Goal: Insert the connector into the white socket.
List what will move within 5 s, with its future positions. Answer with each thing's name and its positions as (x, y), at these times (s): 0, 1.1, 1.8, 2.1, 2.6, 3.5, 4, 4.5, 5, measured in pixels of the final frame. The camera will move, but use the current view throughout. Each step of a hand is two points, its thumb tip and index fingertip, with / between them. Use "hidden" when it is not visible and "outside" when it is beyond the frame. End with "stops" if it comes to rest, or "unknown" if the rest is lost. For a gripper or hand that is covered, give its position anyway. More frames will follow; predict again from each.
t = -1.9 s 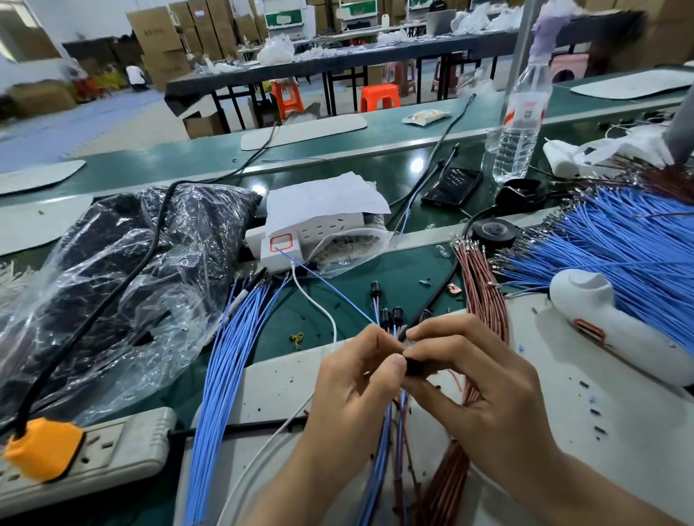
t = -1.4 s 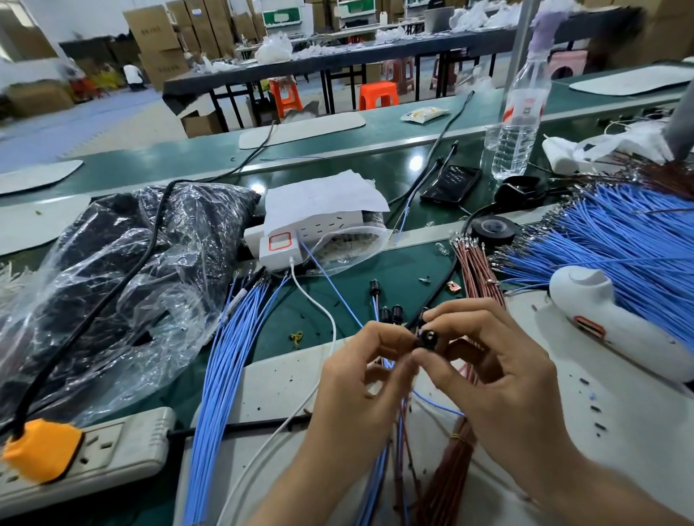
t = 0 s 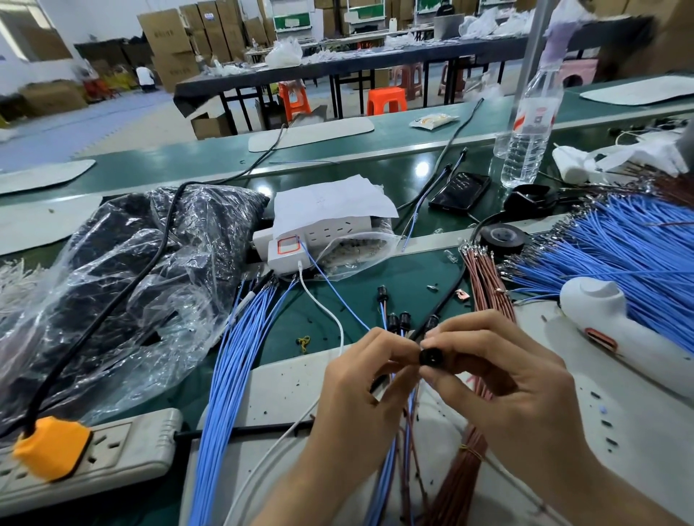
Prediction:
black socket connector: (432, 357) (427, 342) (415, 347) (414, 347) (416, 356) (434, 363) (432, 371) (438, 348) (597, 265)
blue wire: (349, 307) (363, 301) (335, 309) (319, 320) (308, 343) (309, 361) (294, 371) (302, 365) (506, 317)
small clear and metal insert: hidden hidden (433, 339) (429, 343) (426, 351) (444, 355) hidden hidden hidden
left hand: (418, 363)/(425, 355) (425, 365)/(430, 310) (426, 353)/(421, 304) (419, 351)/(420, 309) (428, 356)/(419, 366) (447, 377)/(449, 371) (448, 379)/(451, 362) (436, 363)/(445, 325) (420, 378)/(452, 362)
right hand: (422, 366)/(424, 344) (420, 360)/(416, 335) (443, 345)/(441, 328) (431, 345)/(422, 334) (429, 352)/(422, 347) (464, 342)/(418, 333) (453, 355)/(411, 363) (457, 327)/(418, 349) (600, 250)/(571, 256)

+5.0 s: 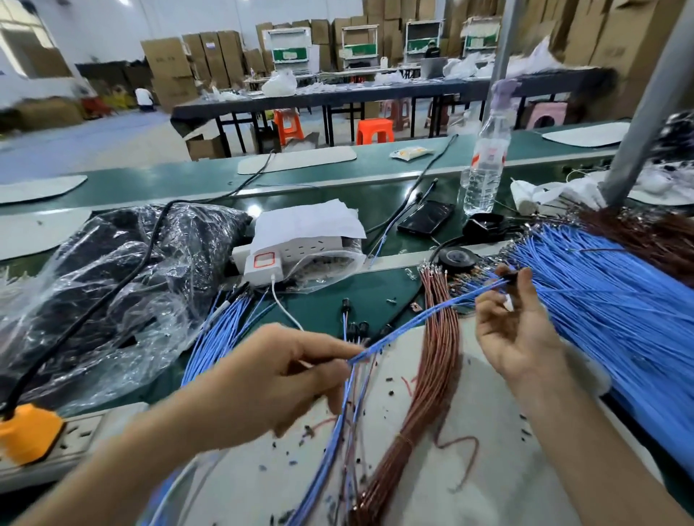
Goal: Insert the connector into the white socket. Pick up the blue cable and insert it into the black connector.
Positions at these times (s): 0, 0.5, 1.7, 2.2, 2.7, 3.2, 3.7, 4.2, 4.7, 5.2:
black socket connector: (511, 279) (403, 300) stops
blue wire: (423, 316) (359, 391) stops
blue wire: hidden hidden hidden (408, 357) (424, 334) (429, 331) (434, 325) (445, 325) (449, 321) (441, 313)
slim bundle of blue wires: (215, 342) (215, 342) (178, 460) (273, 501) (195, 471) (172, 437) stops
left hand: (351, 364)/(377, 351) (266, 392)/(254, 381) (245, 308)/(235, 314) (314, 408)/(317, 368) (239, 448)/(221, 452) (144, 329)/(153, 329) (162, 329)/(169, 326) (152, 295)/(169, 301) (339, 344)/(340, 329) (341, 347)/(340, 341)
right hand: (519, 267)/(497, 272) (386, 330)/(397, 283) (370, 350)/(361, 349) (361, 351)/(330, 371) (438, 307)/(405, 321) (410, 321)/(396, 314) (412, 317)/(400, 309) (392, 332)/(414, 331) (402, 329)/(401, 319) (425, 312)/(406, 309)

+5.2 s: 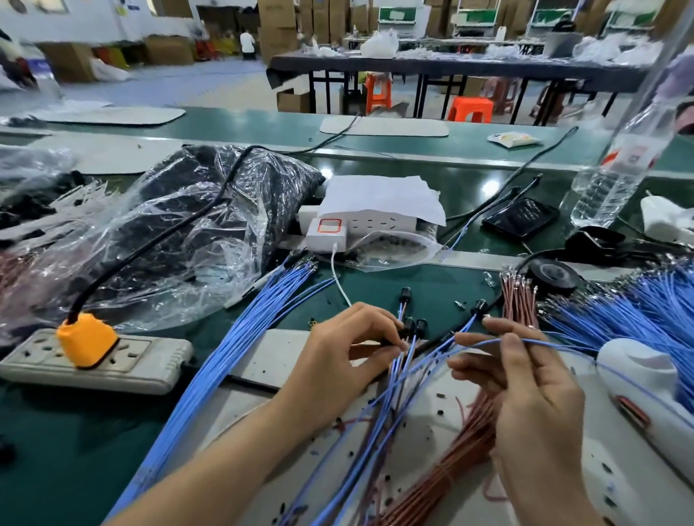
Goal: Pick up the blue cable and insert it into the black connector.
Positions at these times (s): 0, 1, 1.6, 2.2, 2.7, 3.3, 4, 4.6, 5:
black socket connector: (393, 341) (399, 343) (407, 356) (419, 367) (512, 329) (433, 360) (432, 364) stops
blue wire: (531, 342) (541, 387) (525, 393) (517, 376) (445, 295) (343, 308) (341, 317) stops
left hand: (395, 345)/(397, 339) (397, 347)/(404, 332) (405, 356)/(419, 337) (413, 376)/(412, 365) (325, 294)/(346, 284) (423, 358)/(436, 333) (418, 360)/(422, 345) (416, 363)/(416, 354) (408, 361)/(412, 352)
right hand: (509, 334)/(485, 325) (523, 359)/(475, 349) (475, 355)/(430, 357) (425, 357)/(408, 338) (520, 321)/(533, 323) (428, 361)/(437, 342) (415, 367)/(431, 357) (415, 371)/(441, 366) (411, 373)/(431, 365)

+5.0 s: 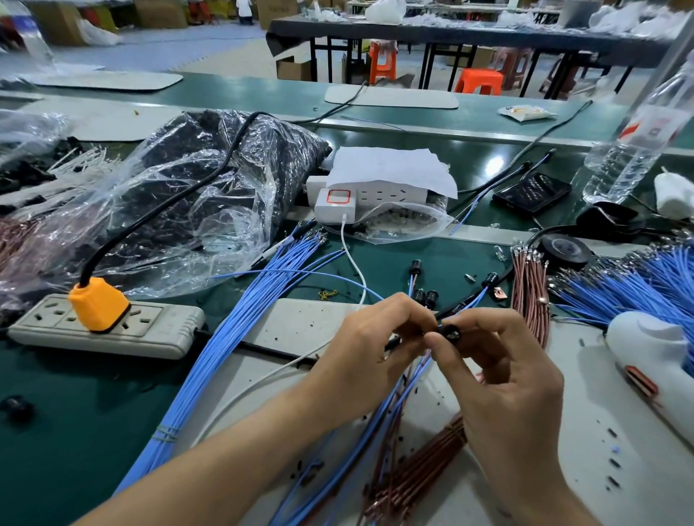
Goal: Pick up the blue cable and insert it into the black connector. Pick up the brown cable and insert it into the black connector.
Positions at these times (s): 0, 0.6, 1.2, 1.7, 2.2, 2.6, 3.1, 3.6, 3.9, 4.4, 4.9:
black socket connector: (449, 333) (445, 337) (435, 323) (410, 299) (427, 323) (459, 380) (455, 397) (445, 345) (427, 325) (433, 326) (444, 338)
blue wire: (352, 282) (391, 266) (467, 256) (460, 252) (458, 258) (454, 261) (446, 264) (441, 265) (445, 254) stops
brown wire: hidden hidden hidden hidden (543, 311) (645, 267) (466, 302) (650, 286) (619, 301) (631, 310) (605, 298)
left hand: (423, 329)/(427, 320) (424, 325)/(427, 322) (442, 332)/(451, 292) (419, 306)/(428, 282) (436, 329)/(444, 304) (468, 388)/(474, 369) (471, 405)/(471, 380) (450, 354)/(458, 334) (427, 328)/(440, 309) (422, 327)/(446, 300) (446, 339)/(458, 312)
right hand: (429, 339)/(450, 330) (427, 341)/(444, 326) (437, 328)/(449, 327) (512, 337)/(525, 342) (518, 318)/(540, 300) (555, 286)/(562, 279) (454, 341)/(444, 340) (606, 284)/(589, 281) (636, 290)/(595, 272) (647, 305)/(600, 287) (579, 297)/(537, 299)

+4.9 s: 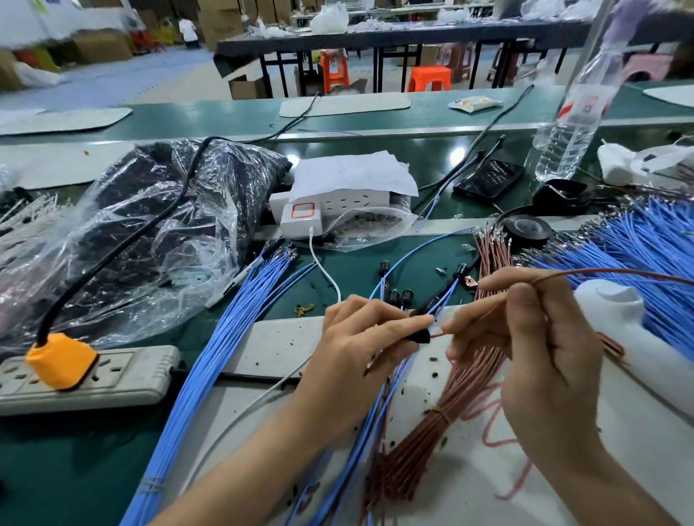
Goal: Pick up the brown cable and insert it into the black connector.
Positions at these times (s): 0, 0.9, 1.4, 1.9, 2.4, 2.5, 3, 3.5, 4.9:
black socket connector: (419, 335) (301, 270) (388, 309) (403, 309) (422, 333) (420, 331) (423, 339) (421, 338) (366, 301)
blue wire: (407, 257) (390, 288) (435, 269) (437, 264) (430, 261) (430, 261) (433, 261) (435, 265) (427, 242)
brown wire: (553, 275) (360, 402) (411, 404) (406, 396) (396, 413) (397, 413) (396, 424) (397, 425) (377, 408)
left hand: (420, 336)/(429, 308) (301, 267)/(316, 263) (392, 315)/(404, 298) (400, 318)/(404, 273) (420, 335)/(421, 314) (419, 333)/(420, 313) (422, 340)/(423, 320) (426, 342)/(420, 321) (381, 305)/(371, 301)
right hand: (527, 279)/(491, 287) (412, 519)/(358, 472) (400, 360)/(402, 377) (393, 348)/(399, 351) (415, 348)/(408, 349) (413, 345)/(409, 348) (416, 344)/(409, 343) (415, 344)/(410, 347) (374, 227)/(378, 221)

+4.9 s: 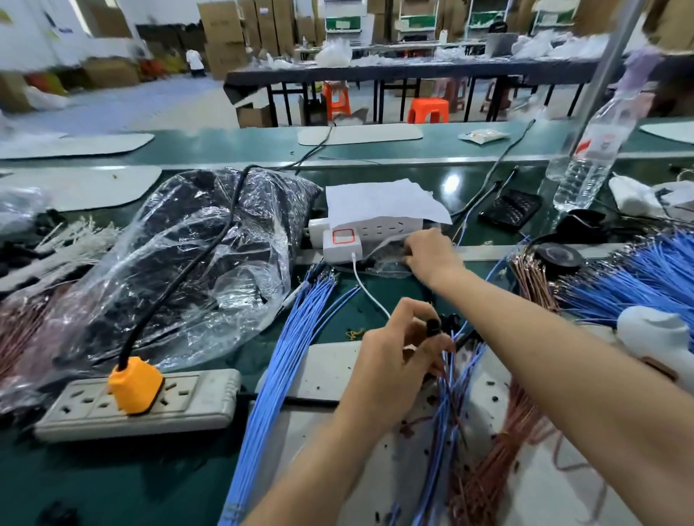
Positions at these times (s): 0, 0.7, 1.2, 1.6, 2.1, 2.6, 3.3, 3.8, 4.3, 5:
black socket connector: (433, 326) (452, 347) (458, 359) (471, 362) (476, 364) (475, 367) (480, 360) (460, 346) (465, 351) (478, 360)
blue wire: (493, 271) (498, 282) (496, 288) (503, 286) (505, 288) (495, 293) (502, 292) (502, 292) (499, 292) (499, 284)
brown wire: (453, 434) (458, 436) (441, 441) (426, 446) (425, 454) (421, 468) (424, 472) (416, 472) (415, 475) (408, 472)
small clear and metal insert: hidden (471, 338) (473, 351) (486, 360) (485, 361) (485, 361) (491, 354) (501, 335) (489, 348) (495, 353)
left hand: (444, 331)/(442, 327) (457, 358)/(463, 345) (471, 368)/(468, 350) (479, 369)/(482, 356) (485, 365)/(478, 367) (488, 370)/(478, 360) (482, 361)/(483, 352) (451, 351)/(471, 340) (459, 355)/(466, 340) (480, 370)/(478, 360)
right hand: (410, 253)/(412, 247) (479, 343)/(460, 322) (476, 356)/(475, 350) (485, 358)/(485, 354) (495, 362)/(486, 363) (493, 367)/(487, 364) (491, 356)/(507, 360) (516, 348)/(507, 333) (501, 352)/(497, 353) (497, 357)/(506, 364)

